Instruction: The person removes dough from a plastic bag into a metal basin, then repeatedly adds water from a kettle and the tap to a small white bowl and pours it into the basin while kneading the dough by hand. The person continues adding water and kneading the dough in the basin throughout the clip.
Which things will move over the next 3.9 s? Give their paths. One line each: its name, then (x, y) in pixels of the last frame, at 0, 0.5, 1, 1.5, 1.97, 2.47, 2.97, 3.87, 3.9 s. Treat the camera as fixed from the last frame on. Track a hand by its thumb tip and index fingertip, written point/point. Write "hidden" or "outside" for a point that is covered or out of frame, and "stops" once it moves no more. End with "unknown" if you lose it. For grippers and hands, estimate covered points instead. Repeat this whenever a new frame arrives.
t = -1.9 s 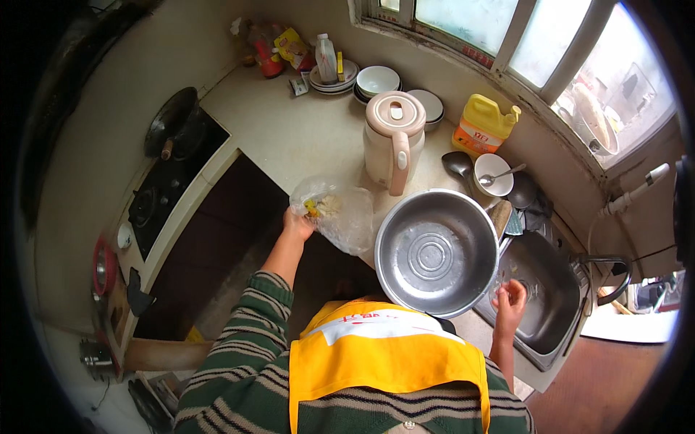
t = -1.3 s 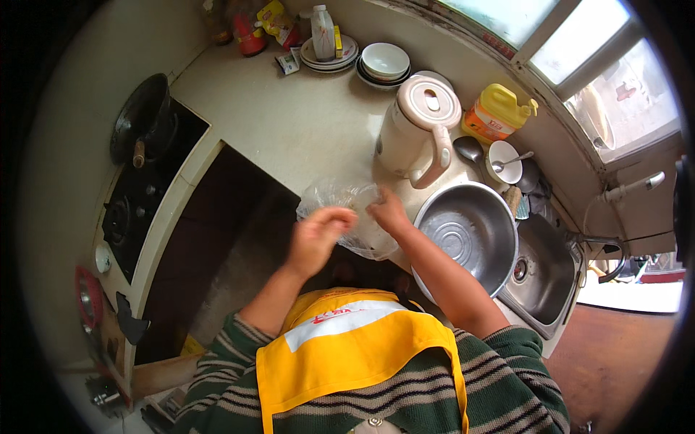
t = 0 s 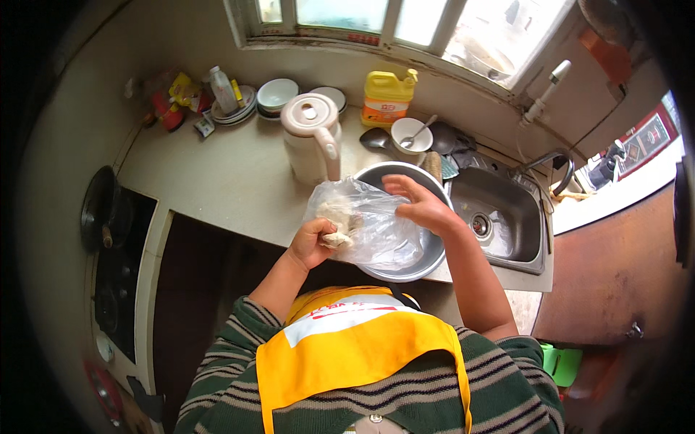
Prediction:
clear plastic bag: (367, 226) (420, 221) (444, 204) (469, 191) (459, 202) (477, 211) (481, 264) (476, 395) (472, 401)
lump of dough: (338, 220) (404, 228) (403, 214) (383, 216) (421, 236) (421, 236) (421, 236) hidden hidden
left hand: (334, 226)/(350, 214) (388, 240)/(400, 215) (378, 225)/(391, 196) (377, 231)/(371, 203) (444, 209)/(441, 200) (412, 195)/(406, 203) (471, 225)/(471, 229) (495, 357)/(497, 357) (491, 368)/(494, 367)
right hand: (395, 209)/(385, 183) (443, 184)/(446, 189) (494, 177)/(489, 184) (513, 186)/(508, 186) (499, 196)/(494, 199) (511, 206)/(504, 201) (509, 282)/(501, 274) (469, 425)/(469, 420) (468, 430)/(467, 426)

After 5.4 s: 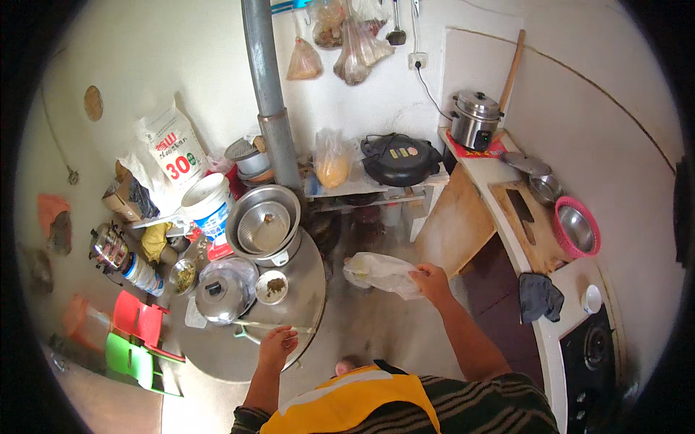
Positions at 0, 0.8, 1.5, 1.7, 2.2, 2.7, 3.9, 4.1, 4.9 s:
clear plastic bag: (382, 273) (410, 135) hidden hidden hidden hidden hidden hidden hidden
left hand: (286, 332)/(287, 328) (301, 260)/(303, 258) (308, 320)/(308, 318) (316, 382)/(313, 381) outside outside unknown
right hand: (410, 274)/(412, 272) (431, 145)/(431, 134) (328, 167)/(330, 172) (286, 212)/(283, 212) (253, 368)/(250, 371) outside unknown

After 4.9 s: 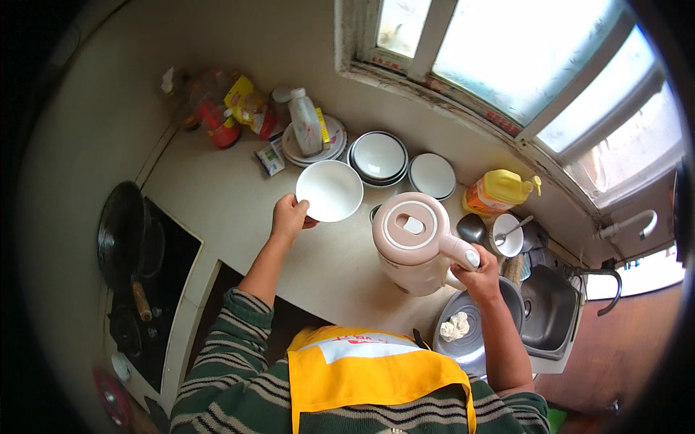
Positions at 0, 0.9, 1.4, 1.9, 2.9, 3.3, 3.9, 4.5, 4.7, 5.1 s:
cream and pink electric kettle: (414, 243) (377, 234) (374, 235) (376, 237) (382, 230) (396, 215) (406, 228) (398, 224) stops
small white bowl: (329, 191) (320, 225) (322, 228) (322, 231) (320, 230) (313, 226) (326, 228) (542, 298) (561, 302) (590, 296)
left hand: (306, 201)/(309, 203) (306, 235)/(302, 242) (309, 238)/(305, 246) (309, 240)/(306, 247) (307, 240)/(303, 246) (292, 236)/(295, 233) (283, 234)/(283, 225) (486, 289)/(479, 271) (525, 293)/(519, 282) (562, 295)/(556, 289)
right hand: (451, 266)/(456, 257) (419, 235)/(416, 221) (415, 234)/(412, 219) (419, 234)/(415, 219) (425, 230)/(423, 217) (430, 235)/(429, 215) (428, 251)/(433, 235) (575, 293)/(574, 284) (614, 280)/(613, 272) (611, 238)/(614, 226)

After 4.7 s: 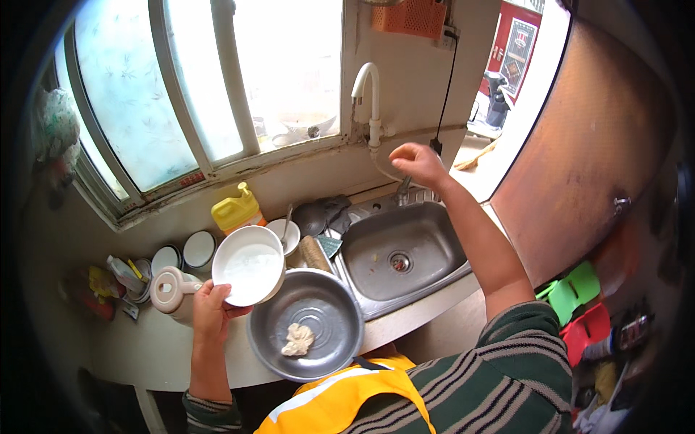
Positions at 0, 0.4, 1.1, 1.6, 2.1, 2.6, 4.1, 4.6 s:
small white bowl: (249, 266) (320, 227) (344, 181) stops
left hand: (226, 284)/(231, 278) (304, 247)/(305, 245) (331, 195)/(332, 200) stops
right hand: (394, 163)/(391, 159) (394, 133)/(395, 121) (382, 144)/(380, 129) stops

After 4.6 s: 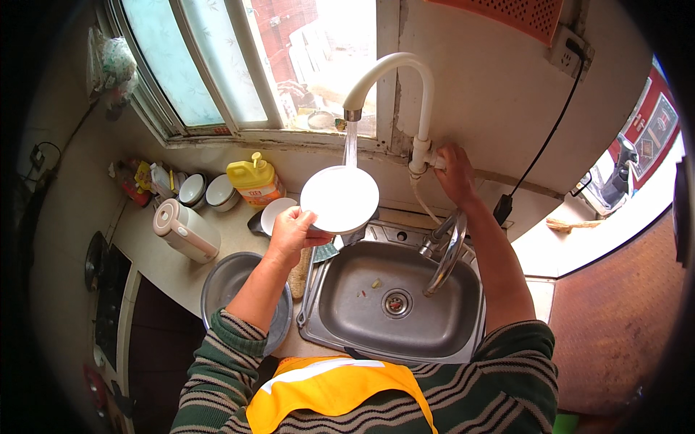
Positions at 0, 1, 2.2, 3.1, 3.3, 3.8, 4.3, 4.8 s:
small white bowl: (340, 200) (341, 201) (288, 259) (256, 308) (258, 308) (261, 307) (272, 295) (266, 288)
white tap handle: (438, 161) (440, 160) (424, 168) hidden hidden hidden hidden hidden
left hand: (315, 210)/(320, 214) (315, 212)/(320, 216) (263, 274)/(271, 274) (238, 318)/(236, 316) (233, 316)/(228, 308) (239, 313)/(239, 304) (231, 311)/(231, 309) (234, 317)/(236, 310)
right hand: (437, 169)/(439, 153) (437, 167)/(441, 150) (349, 278)/(345, 267) (273, 313)/(277, 301) (272, 314)/(278, 301) (272, 314)/(280, 299) (281, 304)/(299, 287) (271, 304)/(283, 273)

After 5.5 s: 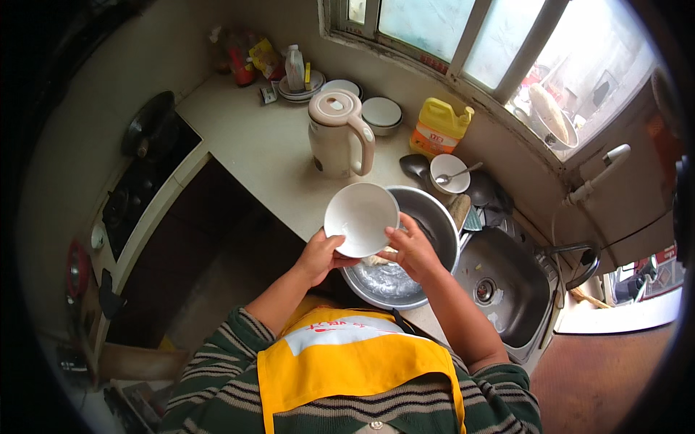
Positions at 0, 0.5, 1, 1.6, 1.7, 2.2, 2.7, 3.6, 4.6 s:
cream and pink electric kettle: (339, 132) (338, 132) (313, 122) (284, 110) (285, 108) (280, 103) (281, 101) (297, 105) (329, 120)
small white bowl: (362, 219) (278, 185) (272, 149) (264, 140) stops
left hand: (344, 235)/(352, 227) (263, 198)/(270, 194) (259, 161)/(265, 159) (247, 139)/(257, 149) (248, 138)/(257, 148) unknown
right hand: (390, 229)/(391, 213) (365, 157)/(381, 143) (352, 128)/(355, 117) (314, 95)/(312, 89) (314, 92)/(314, 86) (307, 85)/(306, 81) (307, 82)/(306, 77) (336, 91)/(334, 82) (357, 138)/(366, 126)

